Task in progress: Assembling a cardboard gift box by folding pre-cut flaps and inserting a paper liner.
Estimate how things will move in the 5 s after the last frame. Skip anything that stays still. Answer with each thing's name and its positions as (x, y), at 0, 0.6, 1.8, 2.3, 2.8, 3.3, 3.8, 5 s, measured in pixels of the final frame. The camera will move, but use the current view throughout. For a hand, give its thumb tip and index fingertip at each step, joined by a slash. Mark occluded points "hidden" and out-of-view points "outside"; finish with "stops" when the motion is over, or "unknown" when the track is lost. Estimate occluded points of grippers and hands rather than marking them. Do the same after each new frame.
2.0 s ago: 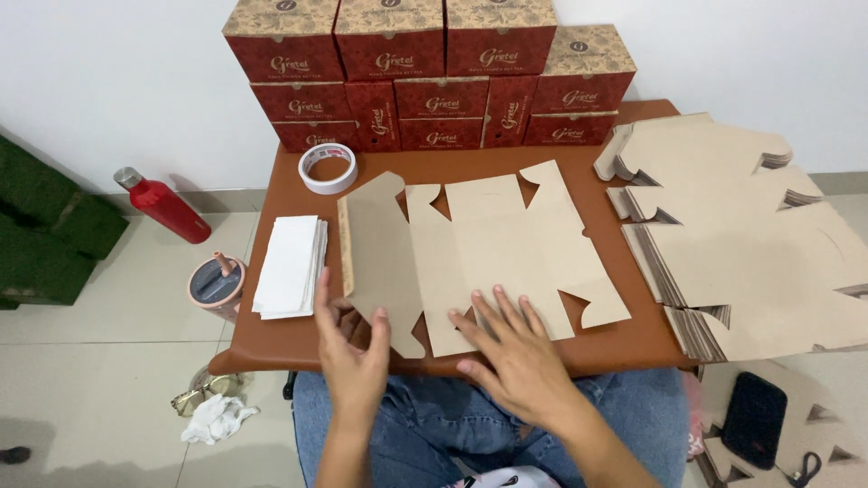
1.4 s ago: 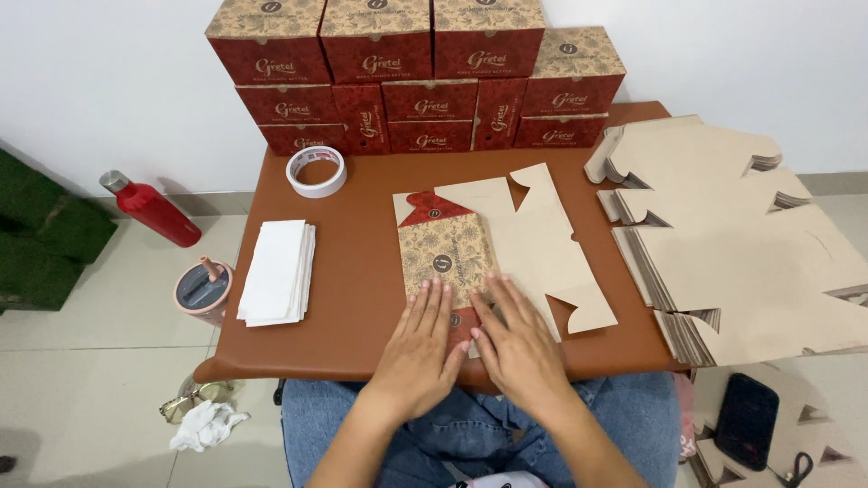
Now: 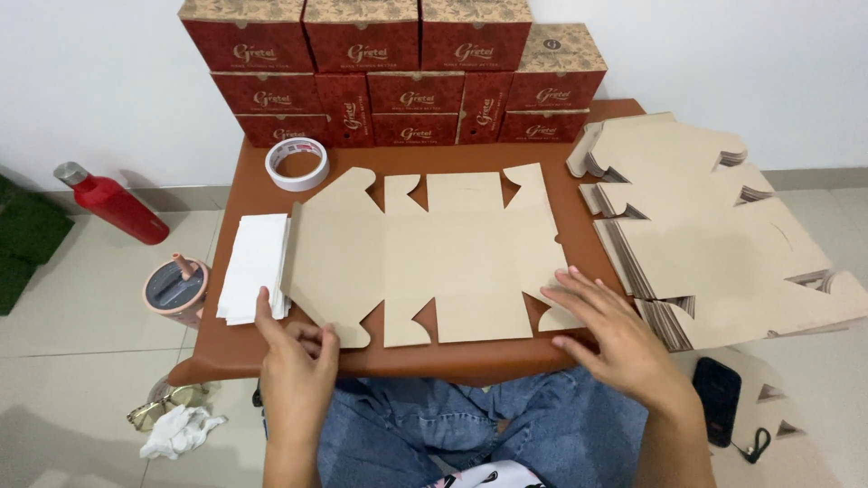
red and tan cardboard gift box: (429, 258) (434, 251) (434, 243) (425, 247) (427, 240) (448, 246) (454, 242) (486, 248)
left hand: (325, 332)/(253, 295) (506, 358)/(487, 293) (428, 286)/(457, 275) (403, 339)/(403, 289) (390, 280)/(394, 251) (366, 352)/(380, 305) (352, 301)/(370, 300) (402, 281)/(429, 217)
right hand: (555, 342)/(545, 292) (558, 299)/(544, 280) (482, 323)/(482, 282) (455, 328)/(446, 291) (421, 329)/(409, 301) (448, 334)/(432, 305) (401, 349)/(388, 310) (551, 366)/(553, 311)

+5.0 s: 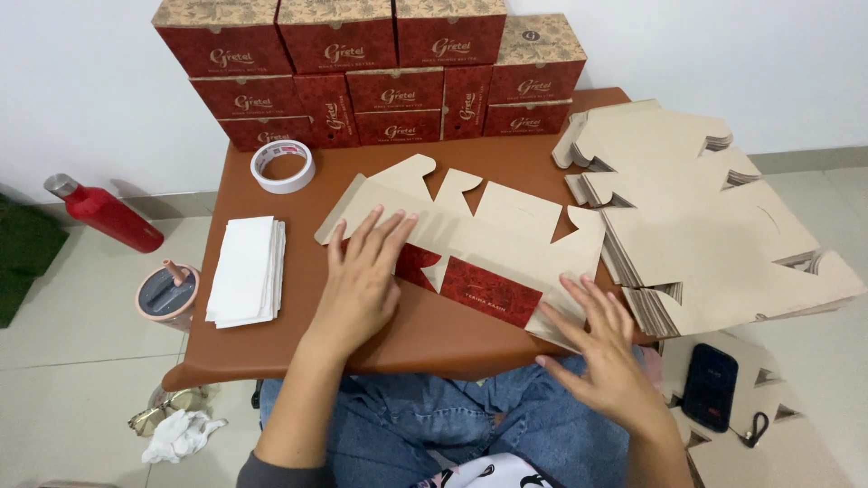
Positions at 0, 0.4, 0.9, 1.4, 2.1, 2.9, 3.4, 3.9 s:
red and tan cardboard gift box: (468, 244) (472, 265) (446, 251) (446, 256) (438, 256) (432, 255) stops
left hand: (384, 280)/(408, 214) (382, 265)/(390, 261) (402, 396)/(417, 354) (472, 361)/(461, 317) (475, 357)/(467, 323) (480, 333)/(463, 285) stops
right hand: (538, 360)/(538, 305) (510, 398)/(473, 346) (405, 401)/(425, 313) (500, 382)/(514, 332) (497, 395)/(500, 346) (474, 309)/(483, 269) (518, 230)/(539, 209) (472, 248)/(479, 211)

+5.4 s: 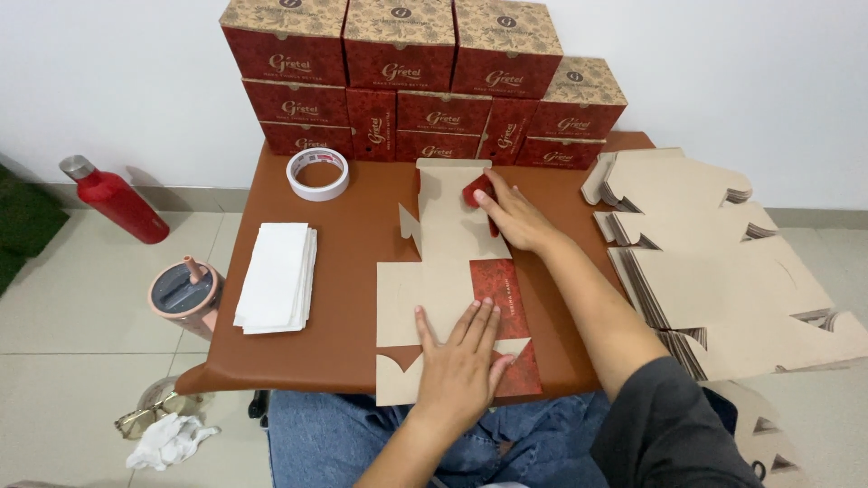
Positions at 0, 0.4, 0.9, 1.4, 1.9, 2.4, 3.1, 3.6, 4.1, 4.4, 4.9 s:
red and tan cardboard gift box: (453, 274) (463, 283) (495, 291) (494, 298) (487, 298) (469, 291) (478, 308) (485, 304) (480, 293) stops
left hand: (513, 355)/(493, 308) (536, 375)/(505, 309) (595, 398)/(563, 307) (465, 466)/(479, 354) (426, 414)/(439, 369) (421, 414)/(456, 366) (486, 467)/(484, 385) (471, 373)/(469, 368) (494, 342)/(492, 343) (493, 341)/(492, 340) (476, 347)/(492, 342)
right hand: (480, 195)/(488, 173) (527, 230)/(568, 172) (604, 400)/(632, 345) (585, 375)/(613, 333) (531, 403)/(539, 340) (565, 358)/(551, 319) (576, 376)/(556, 364) (565, 418)/(555, 407) (551, 373)/(554, 366) (551, 374)/(554, 362) (538, 374)/(534, 360)

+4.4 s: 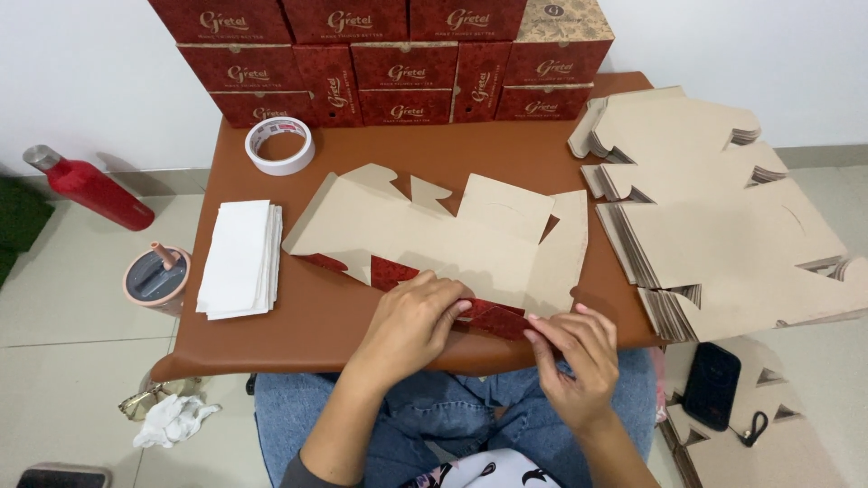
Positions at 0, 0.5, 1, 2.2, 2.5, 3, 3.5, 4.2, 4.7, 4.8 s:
left hand: (461, 304)/(461, 303) (443, 311)/(461, 305) (464, 334)/(463, 325) (398, 382)/(399, 373) (404, 347)/(403, 339) (424, 336)/(428, 307) (417, 328)/(416, 305) (414, 328)/(414, 313) (417, 329)/(419, 312) (419, 330)/(421, 314)
right hand: (530, 333)/(531, 322) (515, 334)/(508, 321) (590, 268)/(575, 243) (465, 325)/(471, 324) (459, 323)/(465, 320) (458, 324)/(463, 323) (541, 310)/(554, 278) (511, 306)/(507, 295) (490, 305)/(484, 294) (483, 314)/(472, 307)

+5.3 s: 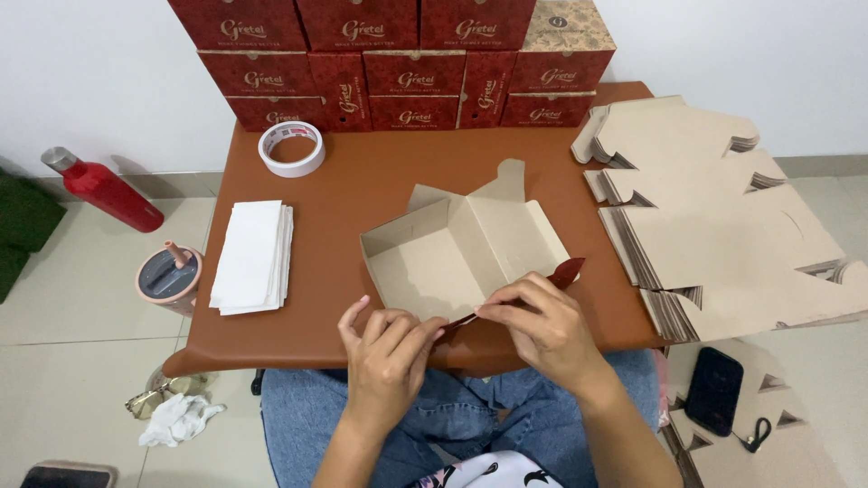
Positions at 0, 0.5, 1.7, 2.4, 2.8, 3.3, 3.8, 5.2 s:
red and tan cardboard gift box: (458, 258) (449, 267) (471, 249) (471, 251) (471, 251) (470, 249) (463, 245) (464, 239)
white paper liner: (248, 255) (248, 255) (248, 255) (248, 255) (248, 255) (248, 255) (248, 255) (224, 262)
left hand: (436, 332)/(440, 321) (445, 366)/(446, 328) (449, 389)/(471, 370) (451, 309)/(471, 287) (448, 309)/(468, 290) (414, 302)/(419, 256) (416, 327)/(413, 289) (241, 314)/(186, 261)
right hand: (499, 314)/(480, 314) (518, 316)/(496, 317) (517, 327)/(496, 316) (500, 333)/(487, 315) (497, 335)/(483, 314) (510, 356)/(515, 308) (517, 320)/(515, 291) (235, 281)/(240, 280)

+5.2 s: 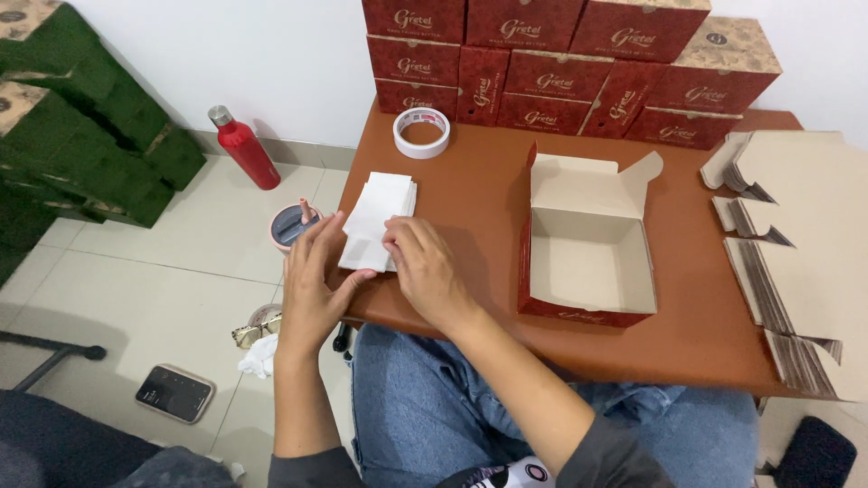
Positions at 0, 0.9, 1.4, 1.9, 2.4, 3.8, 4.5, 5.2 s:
red and tan cardboard gift box: (589, 244) (589, 244) (589, 244) (589, 244) (589, 244) (609, 242) (608, 284) (612, 283)
white paper liner: (374, 224) (451, 304) (603, 286) (719, 288) (626, 248) (595, 288) stops
left hand: (378, 273)/(345, 217) (429, 272)/(441, 252) (553, 277)/(563, 267) (684, 237)/(681, 233) (565, 231)/(567, 214) (536, 169)/(540, 148) (542, 279)/(531, 241) (534, 289)/(546, 244)
right hand: (385, 241)/(387, 242) (444, 391)/(444, 352) (676, 278)/(727, 244) (795, 328)/(736, 223) (684, 266)/(699, 225) (717, 198)/(725, 155) (686, 298)/(706, 286) (675, 313)/(687, 293)

